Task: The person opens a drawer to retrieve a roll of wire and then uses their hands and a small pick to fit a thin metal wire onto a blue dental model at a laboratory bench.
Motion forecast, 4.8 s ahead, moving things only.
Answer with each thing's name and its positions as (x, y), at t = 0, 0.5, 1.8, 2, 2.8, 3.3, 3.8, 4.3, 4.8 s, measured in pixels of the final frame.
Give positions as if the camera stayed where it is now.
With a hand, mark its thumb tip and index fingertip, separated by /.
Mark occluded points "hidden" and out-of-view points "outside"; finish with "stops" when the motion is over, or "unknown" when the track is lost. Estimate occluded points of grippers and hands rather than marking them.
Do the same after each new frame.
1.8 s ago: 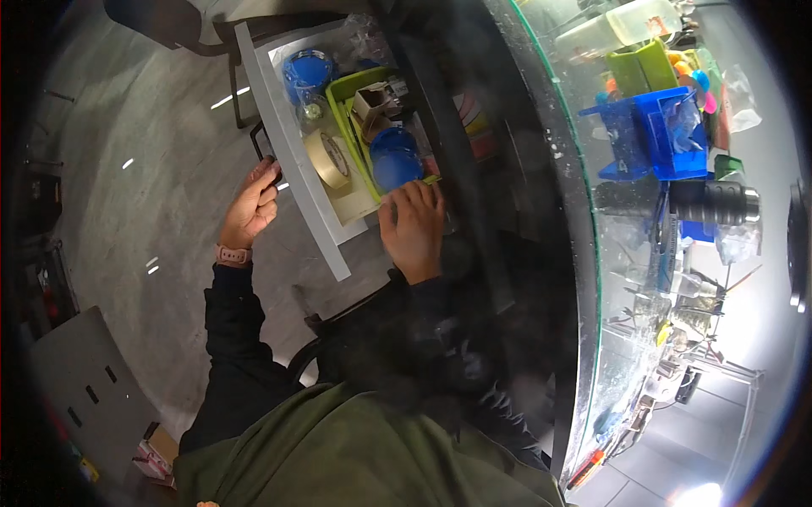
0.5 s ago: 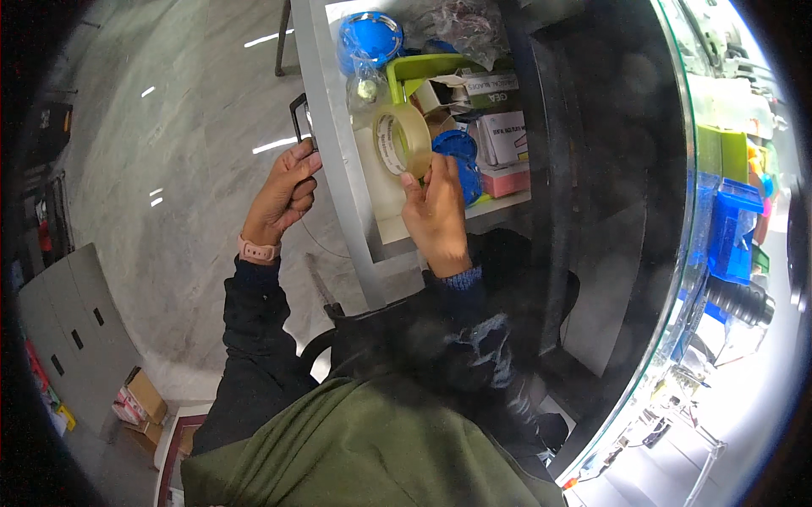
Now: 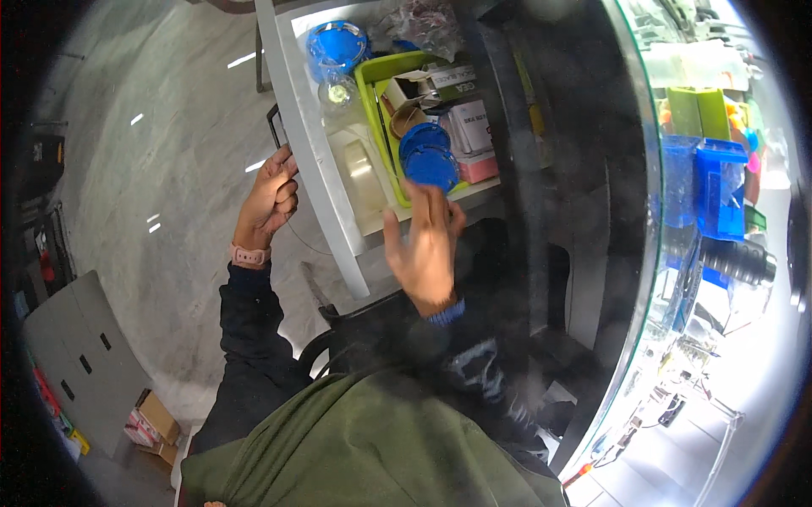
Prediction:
grey drawer with black handle: (387, 133) (413, 99) hidden hidden hidden hidden hidden hidden hidden
thin metal wire: (302, 241) hidden hidden hidden (564, 495) (570, 499) (571, 491) (573, 478) (613, 498)
left hand: (290, 157)/(295, 144) (367, 121)/(361, 121) outside/(559, 482) outside/(590, 501) (560, 503)/outside (566, 501)/(572, 505) (561, 491)/(571, 498) (565, 478)/(565, 489) (609, 498)/(612, 503)
right hand: (398, 209)/(408, 181) (433, 337)/(427, 325) (495, 481)/(514, 469) (518, 479)/(529, 472) (548, 487)/(566, 487) (562, 495)/(575, 500) (556, 492)/(570, 499) (565, 479)/(570, 487) (606, 500)/(597, 506)

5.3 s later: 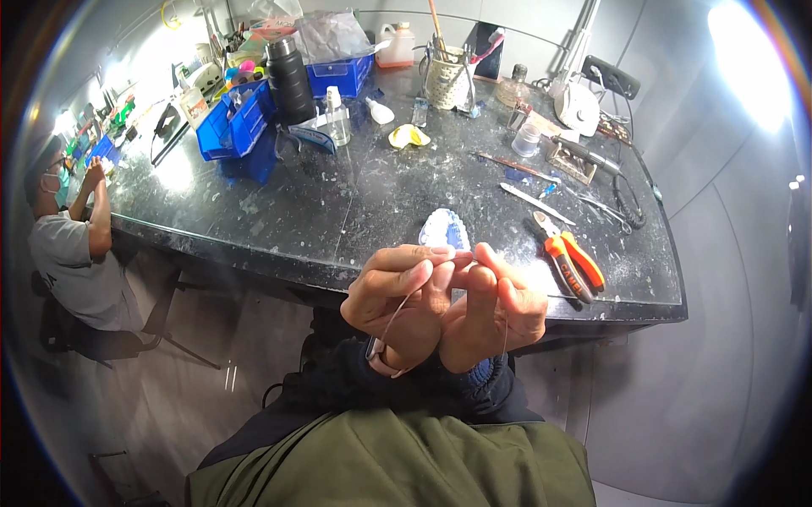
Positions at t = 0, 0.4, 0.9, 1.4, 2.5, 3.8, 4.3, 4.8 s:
thin metal wire: (453, 255) (462, 271) (453, 278) (444, 275) (439, 340) (447, 272) (481, 275) (458, 215)
left hand: (430, 260)/(425, 268) (467, 299)/(430, 303) (459, 285)/(432, 306) (430, 294)/(409, 305) (440, 352)/(401, 360) (440, 279)/(428, 281) (474, 285)/(465, 294) (451, 227)/(445, 228)
right hand: (481, 277)/(501, 288) (453, 302)/(475, 307) (430, 313)/(467, 326) (446, 307)/(479, 316) (418, 366)/(459, 362) (455, 281)/(463, 296) (475, 288)/(500, 298) (462, 223)/(476, 233)

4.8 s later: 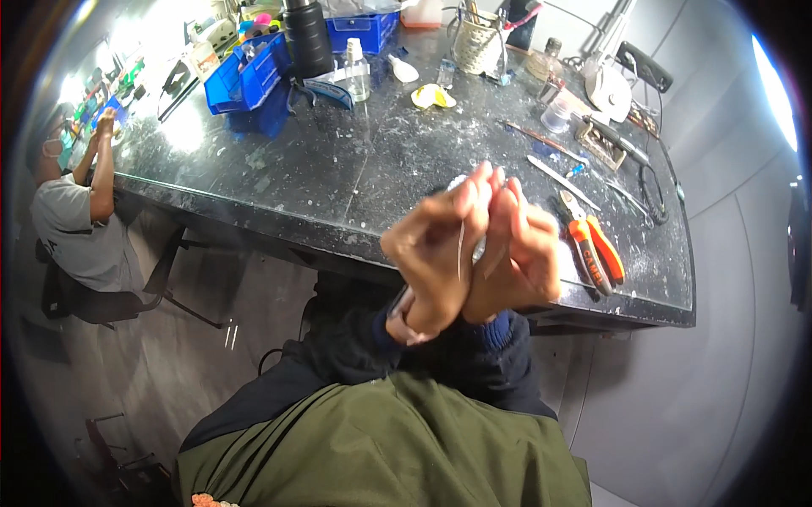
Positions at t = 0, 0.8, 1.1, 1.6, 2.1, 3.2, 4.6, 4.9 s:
thin metal wire: (490, 184) (467, 152) (499, 163) (491, 151) (502, 146) (497, 223) (501, 225) (496, 215)
left hand: (481, 196)/(474, 196) (474, 173)/(465, 162) (497, 176)/(485, 170) (480, 172)/(476, 165) (478, 168)/(467, 157) (477, 230)/(455, 236) (493, 235)/(477, 245) (488, 218)/(472, 225)
right hand: (492, 193)/(507, 206) (469, 173)/(488, 179) (510, 178)/(511, 190) (507, 165)/(512, 171) (519, 146)/(527, 160) (500, 235)/(545, 239) (507, 228)/(513, 255) (503, 217)/(511, 248)

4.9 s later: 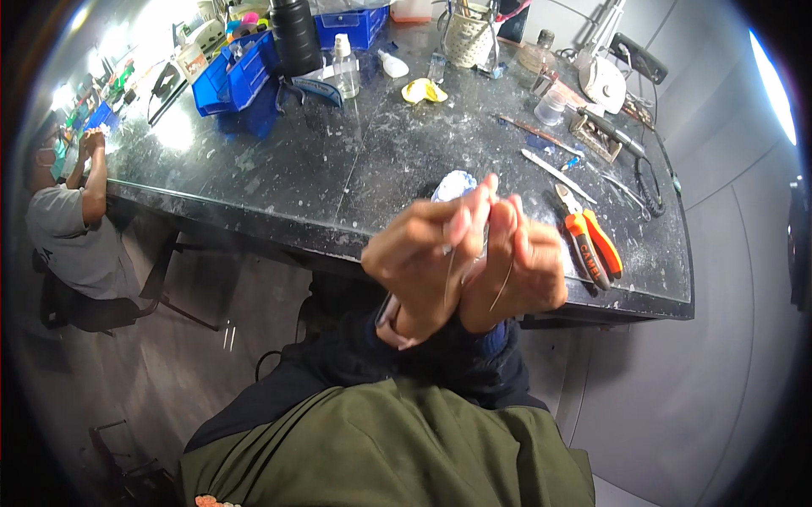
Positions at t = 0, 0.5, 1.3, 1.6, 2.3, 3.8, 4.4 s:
thin metal wire: (490, 209) (453, 245) (587, 251) (575, 253) (513, 260) (409, 269) (407, 276)
blue dental model: (455, 191) (455, 191) (460, 196) (465, 193) (438, 231) (425, 274) (421, 283)
left hand: (481, 212)/(465, 220) (467, 213)/(454, 227) (458, 198)/(460, 152) (469, 198)/(471, 152) (397, 193)/(445, 184) (402, 251)/(440, 226) (403, 276)/(439, 234)
right hand: (497, 210)/(506, 243) (579, 307)/(584, 188) (561, 238)/(598, 205) (542, 254)/(576, 210) (496, 267)/(529, 208) (440, 318)/(440, 234) (420, 336)/(437, 234)

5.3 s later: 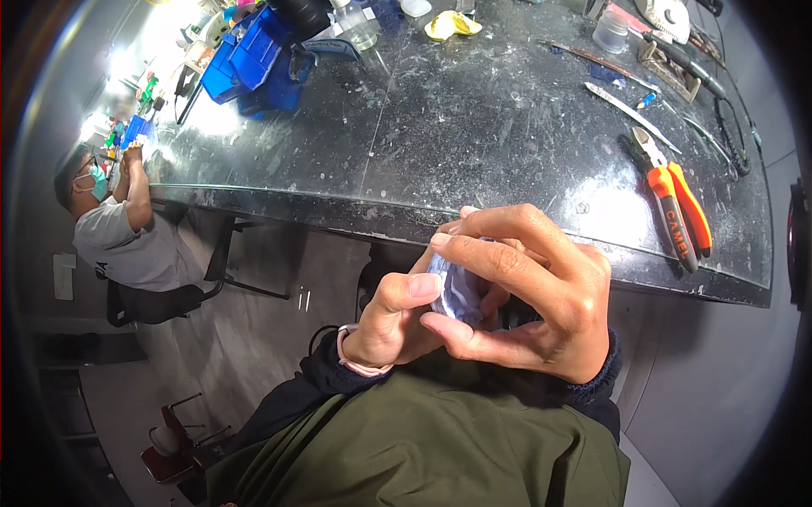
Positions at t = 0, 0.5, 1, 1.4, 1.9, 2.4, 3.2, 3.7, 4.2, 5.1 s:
thin metal wire: (435, 279) (437, 278) (442, 279) (443, 282) (442, 283) (446, 282) (447, 281) (450, 284) (444, 284) (441, 301)
left hand: (411, 275)/(488, 245) (400, 279)/(489, 250) (418, 277)/(496, 251) (433, 278)/(491, 223) (431, 282)/(495, 226) (438, 286)/(498, 223) (390, 274)/(485, 255) (396, 270)/(494, 253) (427, 273)/(496, 219) (420, 303)/(489, 231)
right hand: (448, 307)/(455, 244) (445, 312)/(457, 238) (459, 309)/(461, 238) (456, 318)/(470, 234) (457, 321)/(479, 236) (445, 332)/(481, 218) (440, 309)/(485, 193) (444, 298)/(488, 188) (442, 320)/(493, 183) (423, 351)/(522, 204)

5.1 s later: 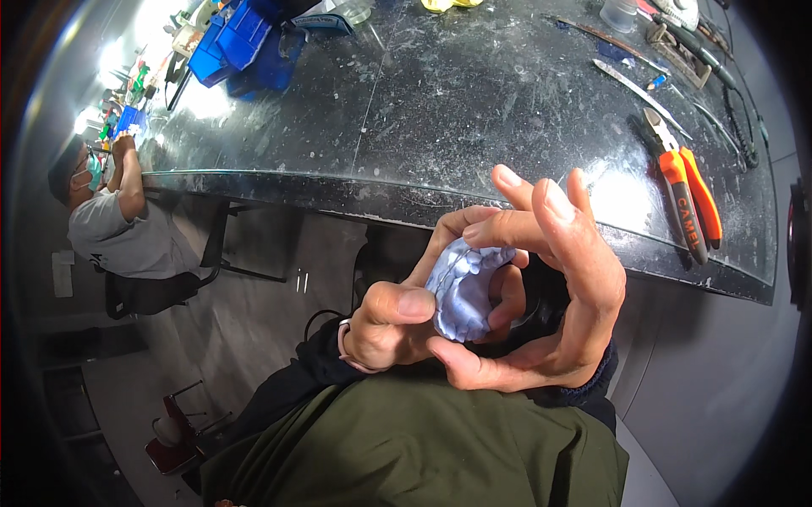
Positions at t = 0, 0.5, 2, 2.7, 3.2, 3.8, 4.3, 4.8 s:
thin metal wire: (440, 292) (422, 279) (405, 259) (415, 235) (464, 241) (465, 247) (466, 282) (472, 280)
blue dental model: (464, 288) (454, 271) (436, 241) (435, 200) (457, 118) stops
left hand: (416, 294)/(493, 212) (404, 272)/(478, 193) (378, 261)/(448, 172) (466, 243)/(442, 135) (460, 145)/(441, 87) (448, 250)/(448, 236) (463, 310)/(459, 294) (464, 296)/(461, 285)
right hand: (420, 346)/(538, 181) (423, 368)/(551, 211) (442, 312)/(442, 276) (465, 289)/(496, 282) (499, 272)/(530, 271) (499, 256)/(496, 259) (500, 270)/(507, 295) (485, 272)/(497, 282)

